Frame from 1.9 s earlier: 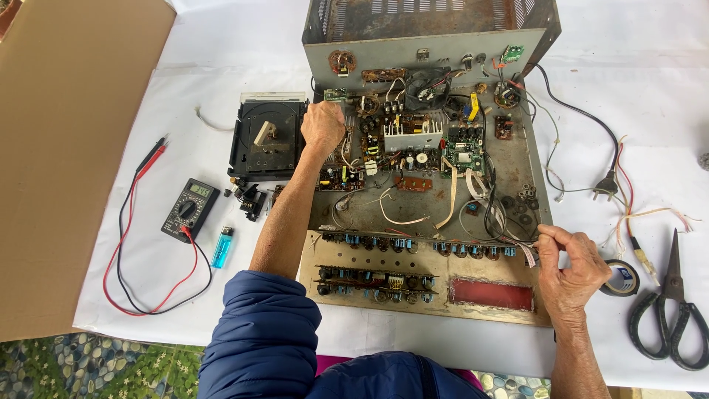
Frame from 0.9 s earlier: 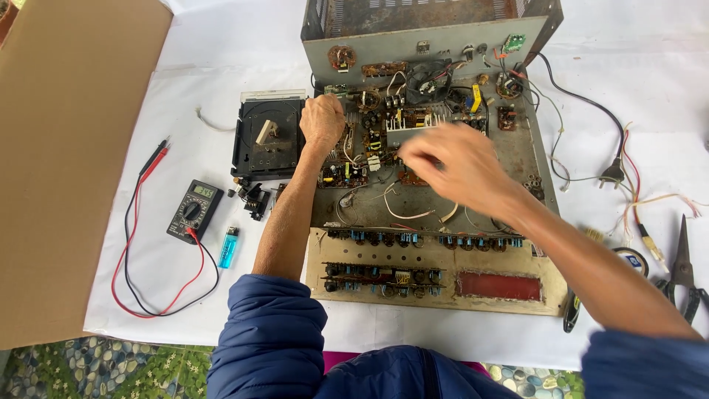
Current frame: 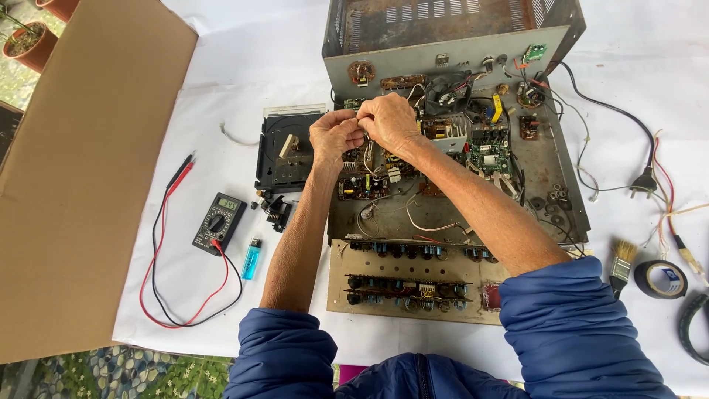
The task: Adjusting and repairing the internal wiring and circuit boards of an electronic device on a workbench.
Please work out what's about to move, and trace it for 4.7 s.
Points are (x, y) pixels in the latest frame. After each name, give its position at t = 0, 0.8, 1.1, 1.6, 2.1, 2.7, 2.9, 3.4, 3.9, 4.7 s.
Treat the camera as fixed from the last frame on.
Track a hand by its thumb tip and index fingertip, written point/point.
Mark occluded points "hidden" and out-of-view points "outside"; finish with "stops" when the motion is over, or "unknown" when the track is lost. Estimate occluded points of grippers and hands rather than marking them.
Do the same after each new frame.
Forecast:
left hand: (355, 119)/(354, 116) (341, 134)/(343, 122) (335, 150)/(339, 142) (333, 175)/(337, 166) (330, 194)/(333, 185) (328, 161)/(345, 161) (337, 157)/(353, 158) (377, 162)/(382, 161) (404, 154)/(409, 154) (354, 216)/(357, 202)
right hand: (363, 120)/(357, 123) (365, 134)/(371, 130) (368, 134)/(373, 134) (367, 136)/(371, 136) (369, 134)/(374, 136) (341, 146)/(350, 147) (350, 144)/(361, 149) (383, 150)/(381, 157) (407, 147)/(409, 141) (512, 97)/(513, 94)

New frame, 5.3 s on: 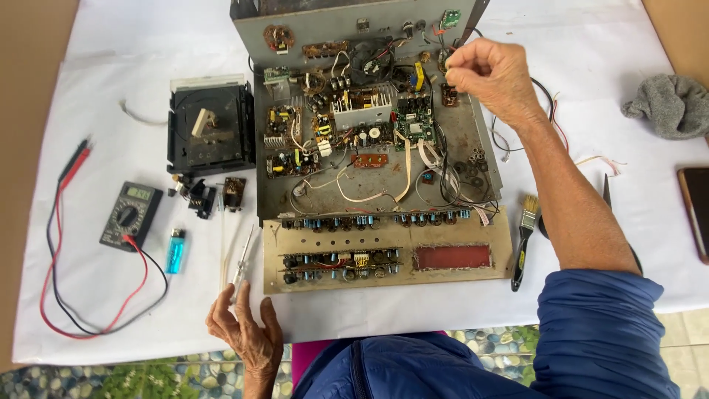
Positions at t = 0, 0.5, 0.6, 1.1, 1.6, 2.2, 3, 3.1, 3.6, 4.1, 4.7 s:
left hand: (263, 298)/(246, 284) (264, 301)/(240, 287) (264, 301)/(242, 287) (266, 298)/(251, 287) (267, 296)/(255, 286) (267, 296)/(259, 287) stops
right hand: (449, 73)/(449, 66) (457, 87)/(459, 87) (460, 85)/(460, 84) (436, 64)/(437, 64) (474, 35)/(465, 37) (463, 81)/(464, 80) (454, 83)/(457, 82) (452, 83)/(455, 83) (450, 83)/(454, 85) (456, 79)/(454, 86) (454, 89)/(455, 90)

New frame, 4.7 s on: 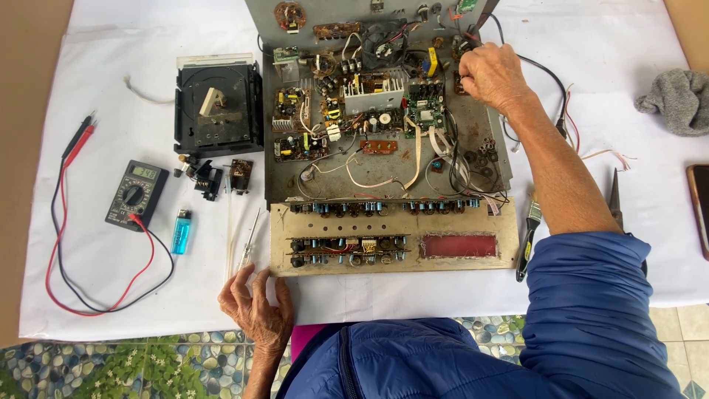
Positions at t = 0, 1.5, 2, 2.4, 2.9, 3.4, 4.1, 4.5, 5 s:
left hand: (275, 278)/(270, 272) (270, 288)/(265, 280) (316, 268)/(324, 269) (322, 271)/(328, 271) (316, 276)/(323, 276) (316, 274)/(326, 271) (320, 154)/(318, 137) (331, 85)/(319, 80) (329, 89)/(321, 74)
right hand: (467, 76)/(468, 76) (419, 91)/(413, 97) (316, 248)/(319, 254) (326, 262)/(334, 274) (314, 270)/(313, 272) (315, 272)/(313, 270) (408, 223)/(402, 219) (456, 219)/(457, 214) (448, 215)/(450, 209)

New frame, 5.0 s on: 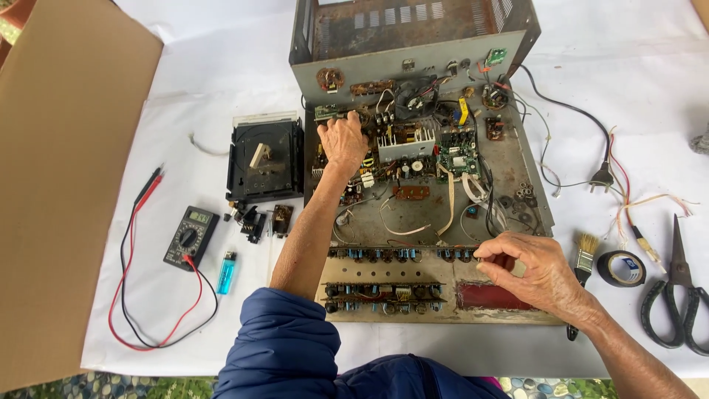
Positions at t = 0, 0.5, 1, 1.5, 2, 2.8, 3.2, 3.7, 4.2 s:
black RCA socket block: hidden hidden (390, 179) (400, 216) (397, 231) (386, 241) (382, 242) (387, 243) (385, 249)
left hand: (361, 139)/(354, 126) (357, 124)/(350, 117) (379, 188)/(387, 180) (391, 223)/(389, 213) (388, 235)/(392, 223) (385, 252)/(387, 248) (381, 254)/(371, 235) (391, 257)/(373, 241) (392, 266)/(374, 240)
right hand: (478, 265)/(479, 259) (475, 256)/(473, 248) (423, 182)/(424, 180) (406, 202)/(399, 198) (401, 218)/(392, 218) (388, 232)/(377, 235) (386, 234)/(381, 234) (387, 236)/(388, 230) (387, 240)/(388, 237)

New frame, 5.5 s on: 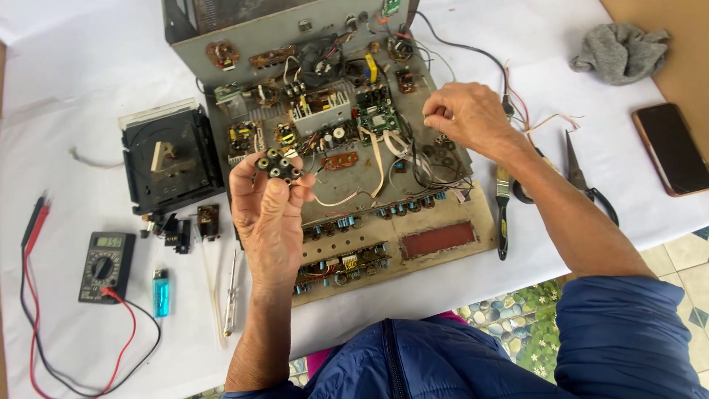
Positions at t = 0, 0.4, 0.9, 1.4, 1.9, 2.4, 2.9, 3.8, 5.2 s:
black RCA socket block: (279, 167) (302, 153) (314, 154) (305, 151) (341, 166) (370, 183) (372, 190) (381, 197) (377, 194)
left hand: (275, 181)/(265, 160) (299, 166)/(289, 144) (310, 166)/(299, 143) (301, 163)/(293, 138) (331, 174)/(331, 150) (357, 191)/(373, 171) (361, 195)/(372, 171) (368, 196)/(381, 184) (376, 192)/(378, 168)
right hand: (429, 122)/(429, 116) (432, 129)/(433, 128) (437, 137)/(436, 135) (428, 154)/(431, 149) (427, 132)/(421, 127) (376, 165)/(367, 148) (360, 172)/(352, 169) (378, 177)/(368, 172) (373, 180)/(370, 178)

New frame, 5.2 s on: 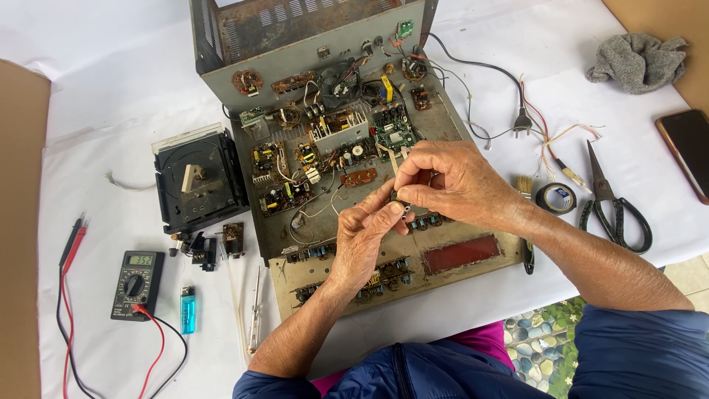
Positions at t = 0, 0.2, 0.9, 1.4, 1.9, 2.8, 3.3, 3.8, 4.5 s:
black RCA socket block: (400, 205) (400, 203) (397, 201) (397, 202) (399, 203) (403, 222) (366, 228) (355, 226) (358, 224)
left hand: (400, 203)/(400, 179) (399, 198)/(403, 176) (386, 197)/(395, 177) (385, 199)/(395, 181) (386, 197)/(398, 180) (390, 226)/(403, 205) (354, 231)/(366, 211) (342, 228)/(353, 207) (346, 227)/(357, 207)
right hand: (397, 191)/(394, 189) (398, 192)/(403, 195) (395, 184)/(398, 189) (393, 184)/(396, 189) (393, 181)/(401, 186) (451, 136)/(461, 137) (456, 143)/(461, 143) (455, 155)/(455, 152) (449, 163)/(451, 159)

